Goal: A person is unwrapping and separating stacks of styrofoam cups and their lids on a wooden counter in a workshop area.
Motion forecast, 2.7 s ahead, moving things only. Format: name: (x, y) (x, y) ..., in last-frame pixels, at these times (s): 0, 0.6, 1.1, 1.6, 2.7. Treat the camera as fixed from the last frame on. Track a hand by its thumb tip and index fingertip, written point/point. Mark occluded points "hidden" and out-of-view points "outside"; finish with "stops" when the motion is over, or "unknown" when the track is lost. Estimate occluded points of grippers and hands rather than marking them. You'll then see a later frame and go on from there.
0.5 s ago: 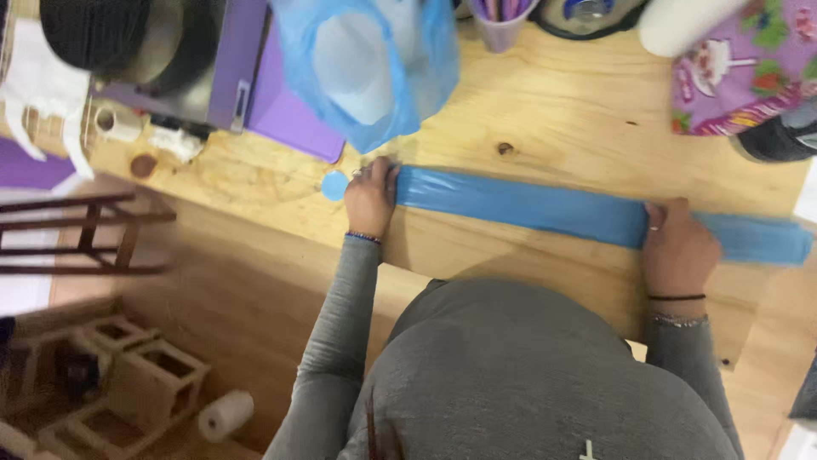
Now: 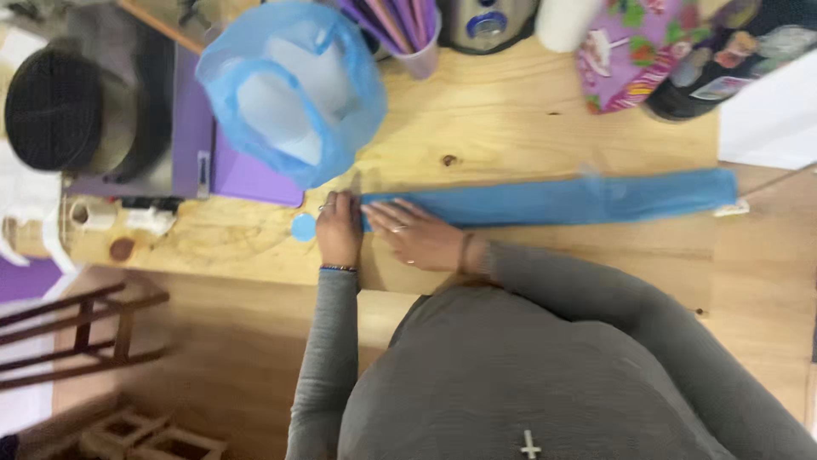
folded blue plastic bag strip: (546, 202) (545, 202) (549, 201) (525, 207) (414, 206)
left hand: (358, 203)/(354, 204) (356, 206)/(350, 206) (357, 207)/(351, 210) (370, 216)/(348, 204) (327, 352)/(332, 345)
right hand: (395, 255)/(374, 229) (491, 230)/(508, 180) (557, 217)/(590, 172) (582, 239)/(588, 191) (472, 195)/(442, 164)

